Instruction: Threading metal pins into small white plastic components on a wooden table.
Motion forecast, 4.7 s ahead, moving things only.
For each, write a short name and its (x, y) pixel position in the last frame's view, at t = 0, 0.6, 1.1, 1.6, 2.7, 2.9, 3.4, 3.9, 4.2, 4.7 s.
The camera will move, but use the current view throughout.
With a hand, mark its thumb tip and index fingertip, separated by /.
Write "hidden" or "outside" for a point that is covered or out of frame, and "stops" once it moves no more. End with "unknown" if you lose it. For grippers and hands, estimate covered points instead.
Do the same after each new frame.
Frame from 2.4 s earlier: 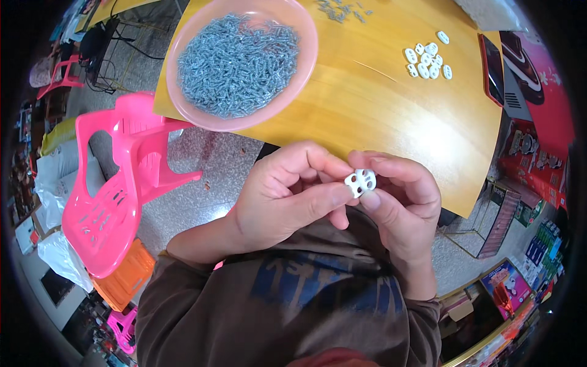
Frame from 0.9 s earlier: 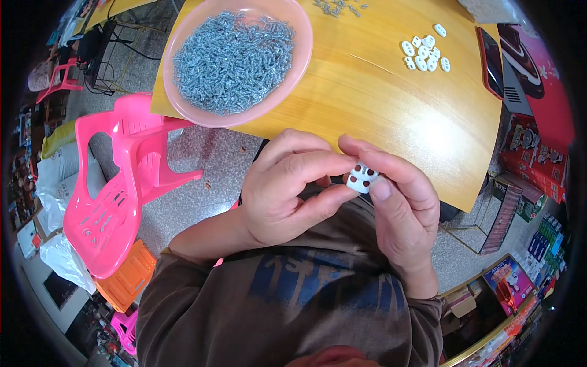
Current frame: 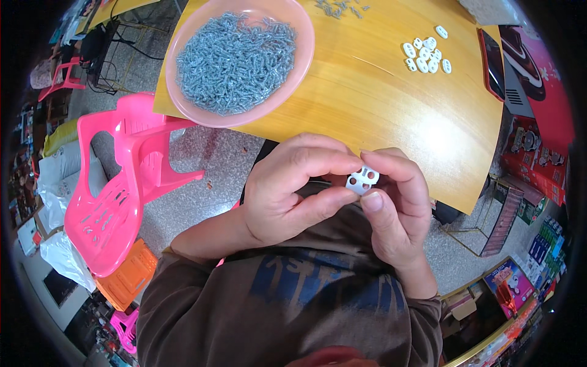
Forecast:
white plastic cord lock: (361, 181) (359, 195) (362, 198) (360, 200) (356, 190) (353, 182) (325, 117) hidden hidden hidden
cluster of white plastic parts: (427, 56) (427, 56) (427, 56) (427, 56) (427, 56) (427, 56) (427, 56) (427, 56) (447, 54) (440, 74)
left hand: (348, 195)/(353, 163) (351, 212)/(356, 181) (348, 209)/(354, 187) (347, 212)/(349, 193) (343, 201)/(347, 179) (347, 196)/(349, 171) (314, 126)/(310, 94) outside (455, 63)/(448, 33) (436, 92)/(446, 60)
right hand: (362, 198)/(366, 155) (368, 211)/(361, 168) (356, 224)/(362, 168) (353, 219)/(360, 179) (359, 203)/(360, 171) (364, 191)/(358, 163) (376, 179)/(364, 152) (429, 149)/(423, 135) (426, 148)/(421, 134) (423, 149)/(421, 135)

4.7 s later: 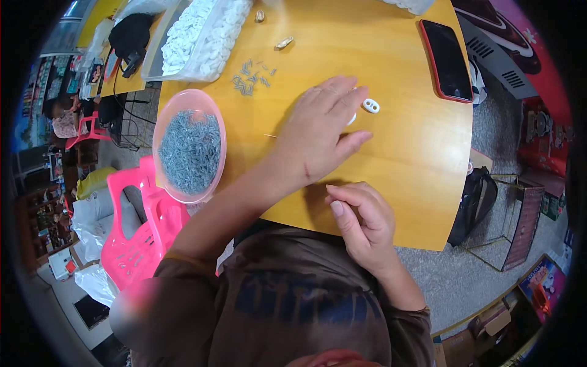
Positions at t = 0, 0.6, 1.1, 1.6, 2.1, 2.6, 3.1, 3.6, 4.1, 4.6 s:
small white plastic plunger: (315, 124) (315, 124) (315, 124) (315, 124) (315, 124) (315, 124) (301, 155) (286, 186) (284, 189) (281, 185)
cluster of white plastic parts: (358, 112) (344, 105) stops
left hand: (360, 132)/(362, 92) (278, 179)/(283, 166) outside outside (323, 232)/(325, 221) (322, 134)/(319, 119) (324, 135)/(322, 126) (284, 198)/(281, 187) (286, 203)/(282, 191) (284, 200)/(278, 188)
right hand: (337, 203)/(333, 190) (336, 204)/(333, 191) (224, 253)/(229, 246) (226, 254)/(241, 248) (329, 204)/(334, 206) (338, 197)/(343, 195) (347, 186)/(351, 184) (277, 70)/(277, 61) (276, 64)/(279, 60) (273, 54)/(275, 53)

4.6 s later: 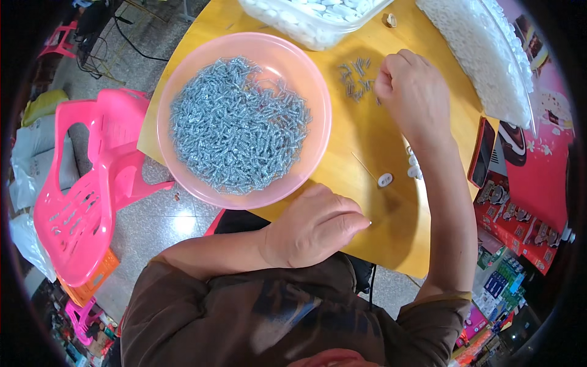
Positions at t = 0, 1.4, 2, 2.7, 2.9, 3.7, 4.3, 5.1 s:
small white plastic plunger: (369, 223) (370, 274) (361, 284) (349, 279) stops
small metal spring: hidden (373, 271) (365, 277) (364, 278) (359, 283) stops
left hand: (350, 230)/(363, 223) (362, 276)/(365, 263) (347, 283)/(358, 281) (340, 284)/(356, 271) (338, 286)/(359, 272) (340, 290)/(362, 277) (338, 287)/(361, 278) (338, 283)/(362, 276)
right hand: (391, 73)/(395, 75) (375, 277)/(385, 266) (371, 281)/(376, 274) (366, 284)/(376, 278) (364, 289)/(371, 281) (363, 290)/(367, 281) (361, 288)/(365, 278) (360, 284)/(370, 274)

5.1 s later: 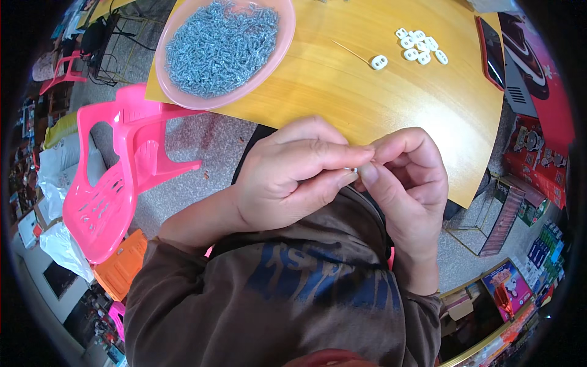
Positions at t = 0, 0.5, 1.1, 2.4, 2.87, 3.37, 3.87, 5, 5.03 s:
small white plastic plunger: (352, 170) (352, 153) (353, 164) (314, 124) (350, 135) (366, 148) (357, 153) stops
white oval two-hole housing: (379, 62) (379, 62) (379, 62) (375, 64) (410, 116) (407, 155) (400, 164) (380, 154) (380, 154)
small metal spring: (362, 161) (365, 158) (362, 162) (325, 128) (365, 142) (381, 153) (371, 158) (363, 155) (364, 156)
left hand: (343, 179)/(369, 154) (343, 165)/(364, 138) (348, 172)/(365, 145) (310, 138)/(319, 111) (343, 153)/(356, 116) (359, 167)/(373, 129) (349, 170)/(360, 136) (343, 168)/(355, 133) (344, 168)/(356, 133)
right hand: (369, 169)/(380, 152) (377, 168)/(385, 142) (374, 166)/(370, 159) (385, 73)/(386, 64) (421, 119)/(390, 98) (412, 157)/(388, 125) (399, 172)/(386, 133) (374, 166)/(375, 130) (373, 166)/(375, 130)

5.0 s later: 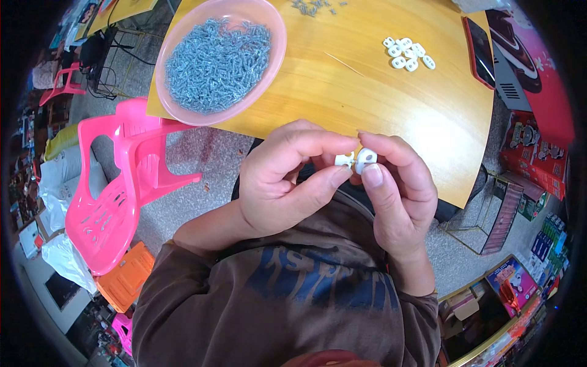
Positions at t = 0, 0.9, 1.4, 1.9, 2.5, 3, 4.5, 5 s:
small white plastic plunger: (344, 161) (349, 170) (349, 168) (350, 174) (350, 185) (351, 189) (352, 197) (354, 197)
white oval two-hole housing: (366, 160) (368, 162) (367, 162) (367, 168) (364, 174) (361, 180) (364, 188) (363, 190)
left hand: (337, 174)/(346, 142) (351, 183)/(360, 149) (340, 181)/(350, 149) (343, 188)/(352, 151) (345, 197)/(346, 163) (349, 201)/(356, 174) (342, 208)/(349, 180) (343, 208)/(350, 181)
right hand: (364, 171)/(364, 137) (375, 172)/(376, 148) (368, 178)/(371, 144) (365, 184)/(367, 151) (370, 186)/(366, 159) (370, 188)/(374, 174) (349, 216)/(367, 176) (351, 215)/(366, 179)

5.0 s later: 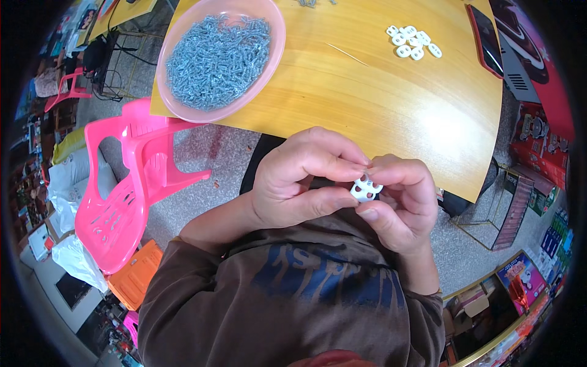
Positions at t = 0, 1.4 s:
small white plastic plunger: (362, 193) (364, 148)
white oval two-hole housing: (371, 185) (371, 141)
left hand: (351, 204)/(357, 175) (358, 175)/(356, 129)
right hand: (359, 212)/(374, 173) (361, 199)/(377, 138)

